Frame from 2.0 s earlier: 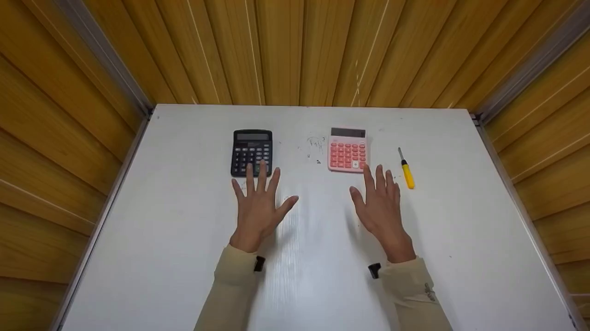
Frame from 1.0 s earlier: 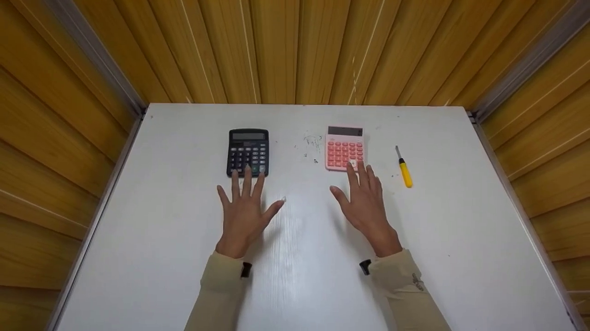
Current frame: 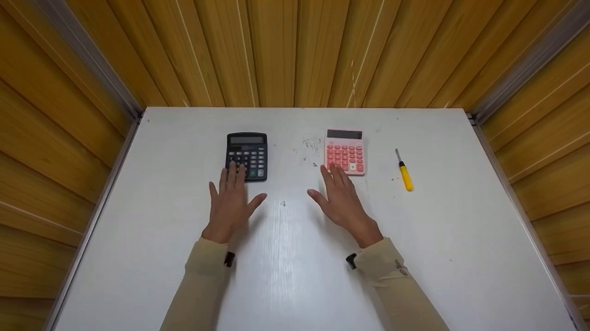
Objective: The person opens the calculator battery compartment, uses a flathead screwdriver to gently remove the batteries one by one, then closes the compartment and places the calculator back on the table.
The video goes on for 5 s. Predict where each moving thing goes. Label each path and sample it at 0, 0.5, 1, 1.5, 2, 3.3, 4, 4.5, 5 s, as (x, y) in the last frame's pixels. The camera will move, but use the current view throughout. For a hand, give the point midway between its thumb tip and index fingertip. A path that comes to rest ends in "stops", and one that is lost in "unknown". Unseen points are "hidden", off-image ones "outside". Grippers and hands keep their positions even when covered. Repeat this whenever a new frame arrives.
black calculator: (247, 156) (247, 156) (247, 156) (247, 156) (247, 156) (247, 156) (247, 157) (252, 161) (259, 166)
left hand: (258, 183) (248, 181) (240, 176) (234, 174) (233, 171) (235, 161) (231, 161) (235, 167) (244, 172)
right hand: (321, 181) (305, 181) (295, 179) (288, 177) (281, 172) (274, 162) (272, 159) (276, 164) (283, 168)

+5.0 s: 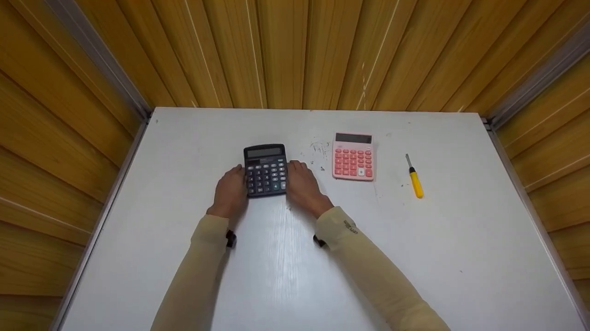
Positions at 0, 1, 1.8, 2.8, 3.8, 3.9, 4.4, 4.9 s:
black calculator: (265, 170) (282, 182) (285, 181) (286, 185) (289, 187) (290, 188) (296, 192) (301, 197)
left hand: (250, 175) (266, 185) (268, 184) (270, 188) (271, 188) (272, 189) (277, 194) (281, 199)
right hand: (289, 172) (307, 184) (311, 183) (312, 186) (314, 186) (315, 187) (322, 191) (327, 197)

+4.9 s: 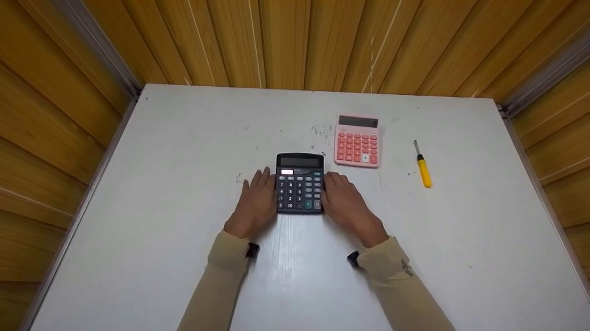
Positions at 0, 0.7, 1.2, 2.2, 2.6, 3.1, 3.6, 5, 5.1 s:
black calculator: (300, 183) (307, 194) (311, 200) (311, 191) (312, 192) (314, 189) (318, 187) (324, 184) (324, 184)
left hand: (278, 184) (286, 197) (289, 202) (291, 185) (293, 185) (297, 180) (298, 178) (319, 188) (320, 189)
right hand: (327, 184) (336, 195) (340, 201) (343, 188) (341, 190) (343, 191) (339, 189) (332, 186) (332, 186)

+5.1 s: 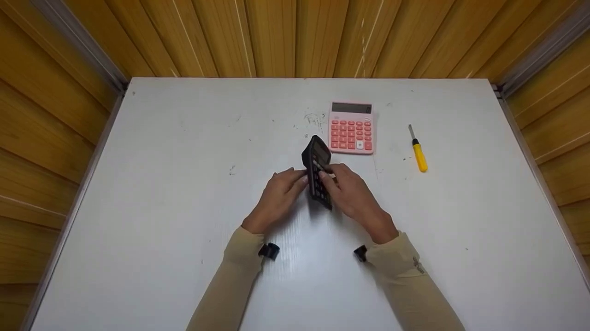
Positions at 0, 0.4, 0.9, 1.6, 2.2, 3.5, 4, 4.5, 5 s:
black calculator: (318, 173) (315, 176) (317, 177) (320, 176) (323, 176) (318, 187) stops
black battery cover: hidden hidden hidden (317, 162) (321, 161) (317, 173) stops
left hand: (314, 178) (315, 175) (317, 178) (311, 183) (307, 182) (304, 186) stops
right hand: (327, 175) (323, 174) (324, 174) (337, 166) (343, 167) (343, 180) (342, 181) (342, 183) (330, 177)

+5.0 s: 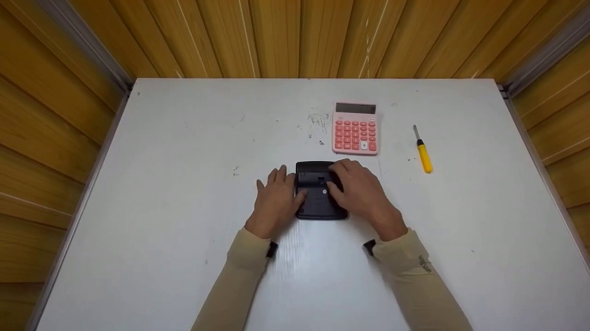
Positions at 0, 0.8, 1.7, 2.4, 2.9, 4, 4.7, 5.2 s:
black battery cover: (320, 176) (319, 176) (317, 175) (318, 173) (319, 172) (348, 171) (357, 174) (358, 177)
right hand: (334, 178) (329, 180) (330, 183) (328, 179) (330, 180) (354, 181) (365, 184) (367, 185)

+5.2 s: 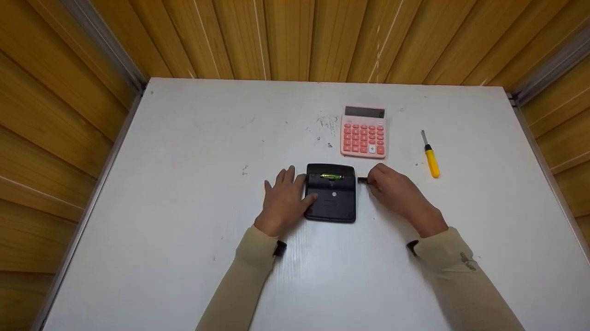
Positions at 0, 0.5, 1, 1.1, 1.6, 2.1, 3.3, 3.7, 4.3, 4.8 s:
right hand: (375, 188) (375, 190) (374, 189) (374, 189) (361, 188) (358, 185) (385, 164) (414, 155) (436, 160) (440, 168)

